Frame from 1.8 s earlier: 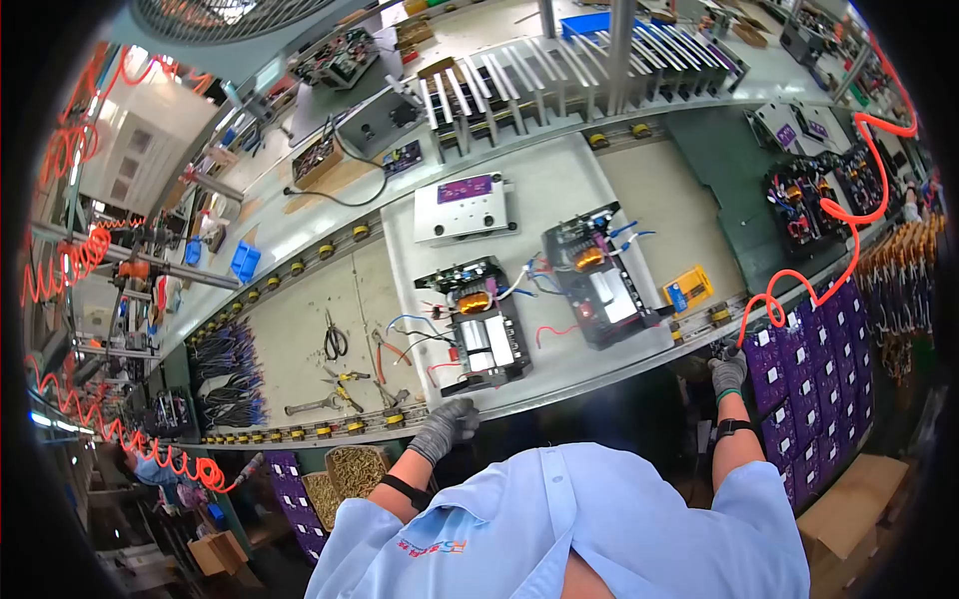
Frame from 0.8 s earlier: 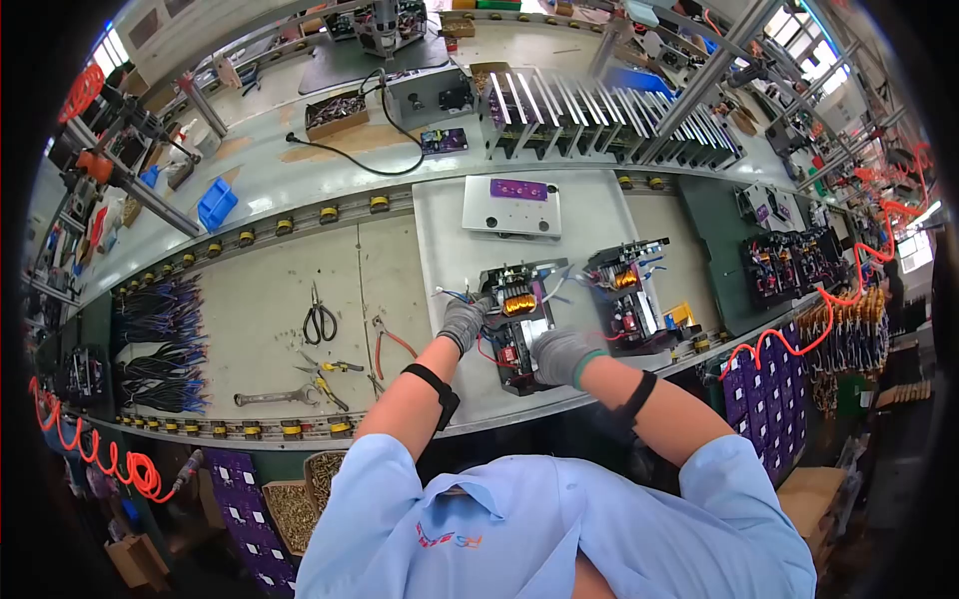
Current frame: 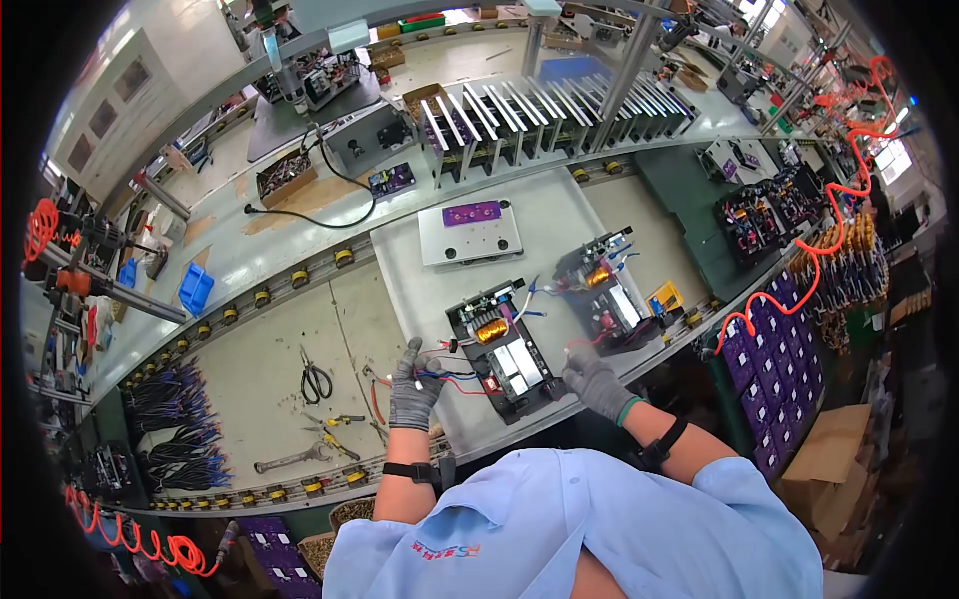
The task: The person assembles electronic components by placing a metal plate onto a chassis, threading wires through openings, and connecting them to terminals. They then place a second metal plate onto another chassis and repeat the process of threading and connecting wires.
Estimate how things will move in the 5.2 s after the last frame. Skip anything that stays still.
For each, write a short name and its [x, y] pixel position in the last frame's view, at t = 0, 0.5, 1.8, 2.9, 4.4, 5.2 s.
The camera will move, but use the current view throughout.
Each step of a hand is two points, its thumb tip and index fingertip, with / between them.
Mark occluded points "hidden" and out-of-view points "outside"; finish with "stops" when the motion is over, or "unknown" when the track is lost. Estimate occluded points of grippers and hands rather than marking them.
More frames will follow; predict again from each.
metal plate with purple circuit board: [469, 232] [469, 232] [469, 232] [469, 232] [562, 207] [435, 321]
left hand: [412, 348]/[417, 343] [394, 337]/[397, 336] [612, 350]/[583, 316] [597, 333]/[582, 298] [501, 211]/[494, 208] [425, 342]/[410, 329]
right hand: [565, 371]/[565, 369] [541, 356]/[538, 361] [661, 304]/[652, 300] [671, 298]/[666, 296] [675, 245]/[646, 233] [555, 350]/[535, 344]

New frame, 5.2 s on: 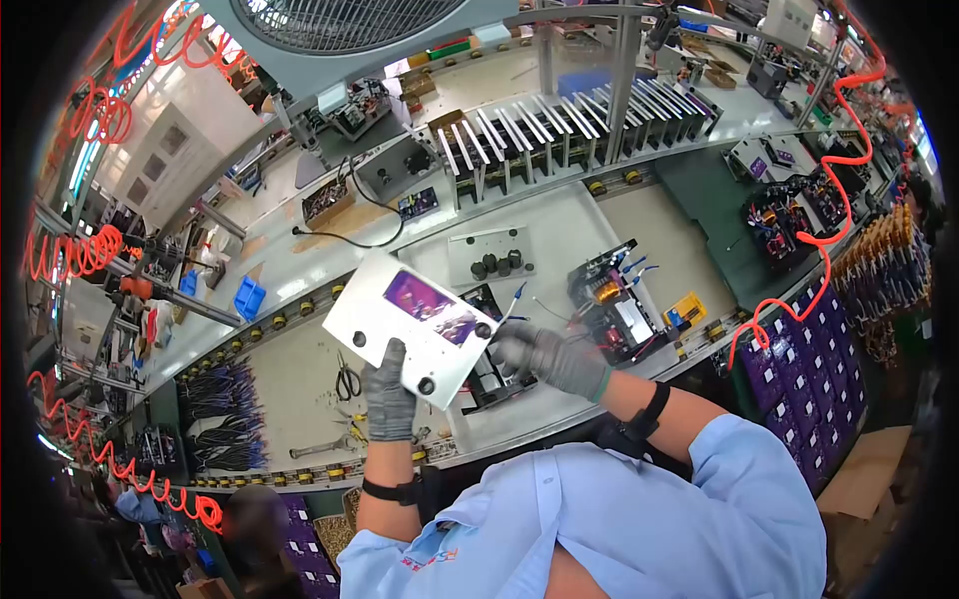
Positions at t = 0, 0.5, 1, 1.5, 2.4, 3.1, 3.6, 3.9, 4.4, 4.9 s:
metal plate with purple circuit board: [411, 326] [382, 377] [400, 376] [450, 343] [455, 343] [461, 346] [461, 349] [454, 343] [476, 348] [491, 370]
left hand: [398, 343]/[394, 333] [373, 387]/[369, 375] [386, 386]/[385, 375] [436, 350]/[433, 340] [444, 356]/[432, 348] [451, 356]/[440, 345] [453, 359]/[448, 351] [442, 372]/[445, 366] [461, 386]/[460, 379] [475, 403]/[475, 388]
right hand: [503, 355]/[494, 349] [498, 396]/[496, 392] [558, 384]/[554, 380] [530, 363]/[520, 355] [535, 357]/[515, 348] [532, 352]/[510, 349] [510, 377]/[506, 357] [511, 371]/[509, 355] [569, 392]/[581, 387] [514, 347]/[512, 310]

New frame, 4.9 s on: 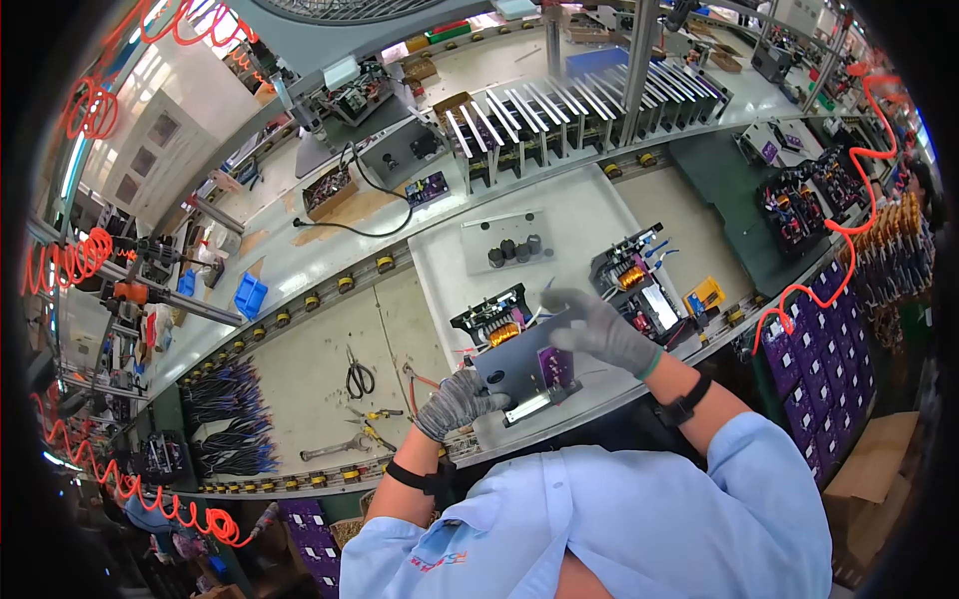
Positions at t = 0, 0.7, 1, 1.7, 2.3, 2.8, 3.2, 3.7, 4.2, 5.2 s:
black chassis with copper coil and wires: [509, 341] [515, 354] [513, 351] [502, 357] [501, 359] [505, 353] stops
metal plate with purple circuit board: [524, 364] [512, 355] [504, 347] [495, 360] [492, 352] [497, 348] [507, 350] [510, 357] [513, 359] [503, 360]
left hand: [507, 400]/[505, 384] [504, 298]/[492, 293] [503, 297]/[491, 298] [500, 296]/[487, 295] [490, 298]/[490, 297] [493, 291]/[489, 297] [488, 283]/[480, 285] [492, 289]/[490, 292] [491, 290]/[492, 293] [466, 320]/[450, 306]
right hand: [555, 340]/[548, 300] [522, 306]/[530, 315] [504, 293]/[512, 301] [512, 303]/[525, 318] [493, 294]/[505, 304] [497, 292]/[507, 307] [501, 298]/[515, 306] [494, 317]/[515, 309] [499, 317]/[512, 308] [537, 368]/[544, 349]

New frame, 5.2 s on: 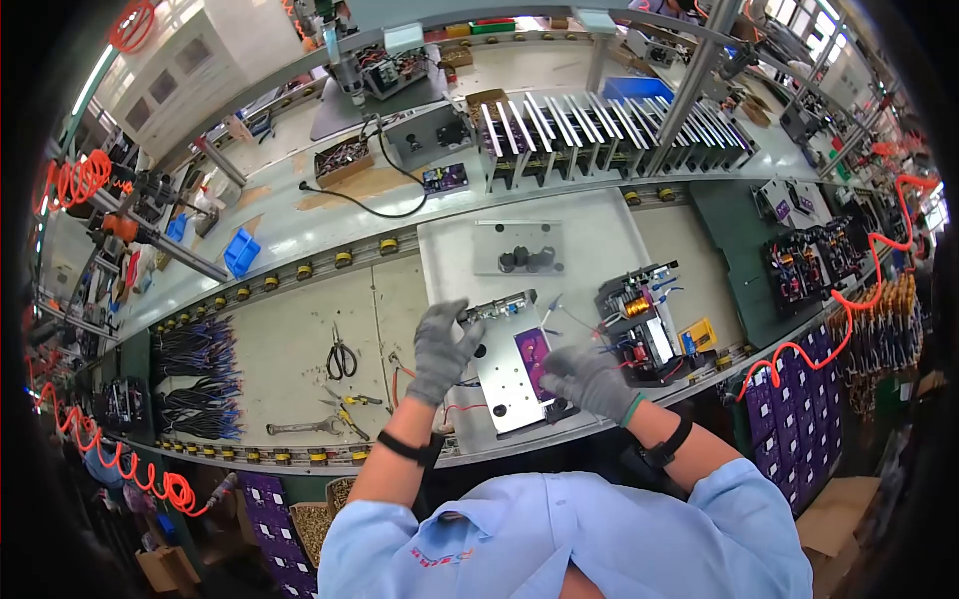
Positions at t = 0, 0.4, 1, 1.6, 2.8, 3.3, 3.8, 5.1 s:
metal plate with purple circuit board: [514, 371] [516, 366] [517, 369] [505, 369] [494, 372] [494, 372] [494, 372] [507, 369]
left hand: [479, 324]/[464, 306] [505, 414]/[490, 418] [499, 411]/[495, 425] [469, 379]/[475, 380] [491, 395]/[489, 395] [488, 407]/[493, 406] [496, 409]/[496, 407] [479, 417]/[476, 414]
right hand: [544, 384]/[551, 366] [540, 436]/[537, 413] [536, 423]/[537, 419] [531, 428]/[523, 420] [473, 422]/[472, 397] [482, 388]/[492, 381] [489, 406]/[498, 399] [517, 415]/[527, 386]

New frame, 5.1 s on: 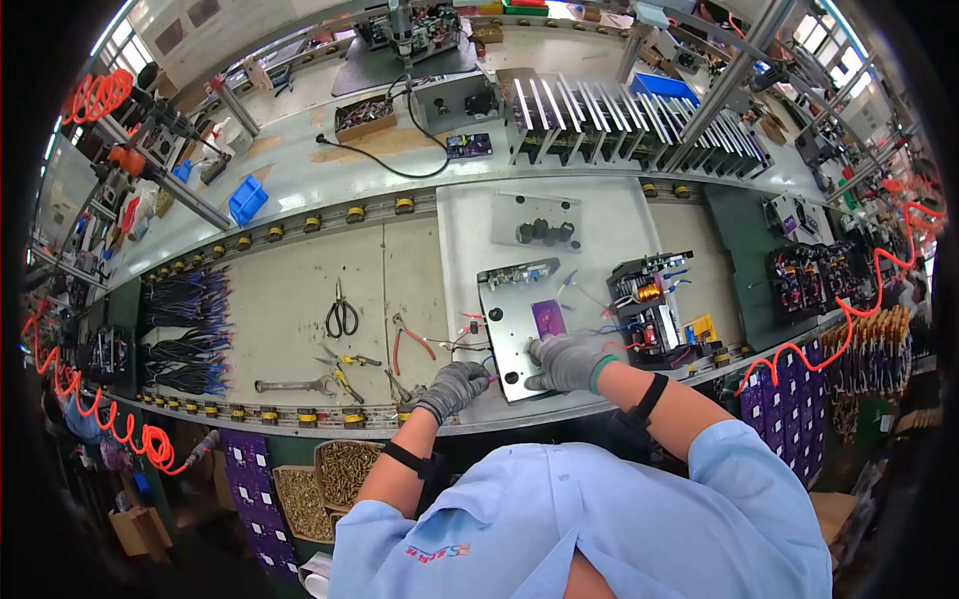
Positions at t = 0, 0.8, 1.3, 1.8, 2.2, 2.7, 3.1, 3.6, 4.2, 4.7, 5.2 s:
left hand: [488, 384]/[484, 381] [504, 390]/[512, 379] [507, 386]/[513, 375] [497, 380]/[502, 377] [500, 384]/[501, 378] [499, 385]/[508, 383] [499, 390]/[509, 385] [493, 386]/[504, 381] [500, 387]/[506, 381] [503, 386]/[505, 377] [508, 360]/[506, 368]
right hand: [532, 382]/[543, 355] [536, 394]/[536, 357] [536, 394]/[538, 357] [532, 390]/[533, 357] [530, 387]/[531, 354] [523, 387]/[530, 353] [524, 389]/[531, 355] [529, 389]/[531, 355] [531, 389]/[533, 355] [535, 388]/[535, 357] [521, 384]/[530, 375]

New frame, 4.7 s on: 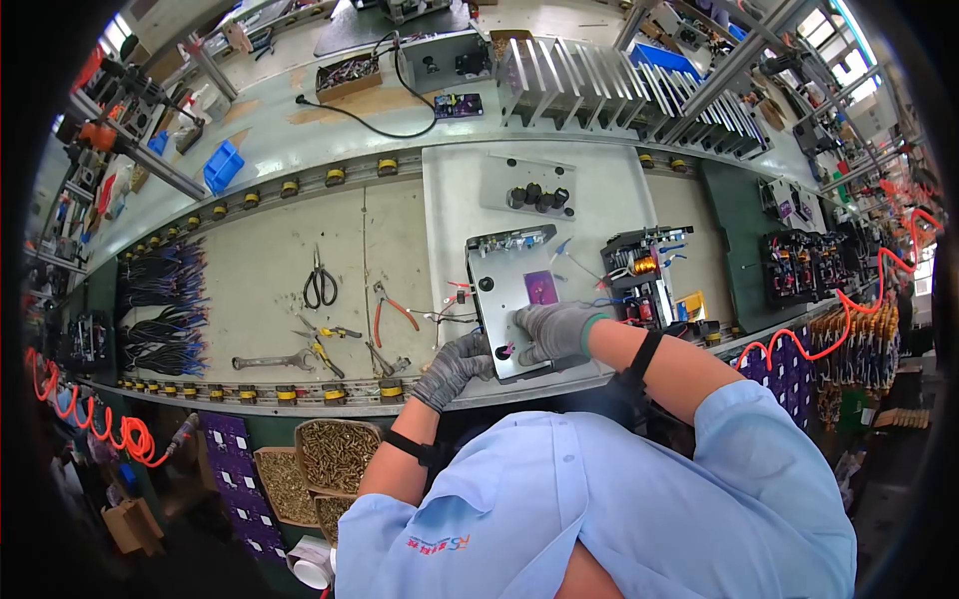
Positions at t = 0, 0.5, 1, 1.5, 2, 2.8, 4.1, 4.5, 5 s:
left hand: [493, 362]/[495, 351] [499, 334]/[496, 342] [501, 338]/[473, 337] [526, 367]/[518, 345] [526, 352]/[515, 348] [541, 341]/[528, 338] [521, 317]/[506, 315] [544, 345]/[529, 337] [528, 336]/[519, 326]
right hand: [528, 365]/[527, 331] [513, 360]/[521, 350] [523, 355]/[533, 347] [534, 348]/[546, 347] [532, 345]/[538, 344] [598, 359]/[600, 344] [570, 347]/[565, 325] [543, 339]/[539, 331] [551, 326]/[552, 322]

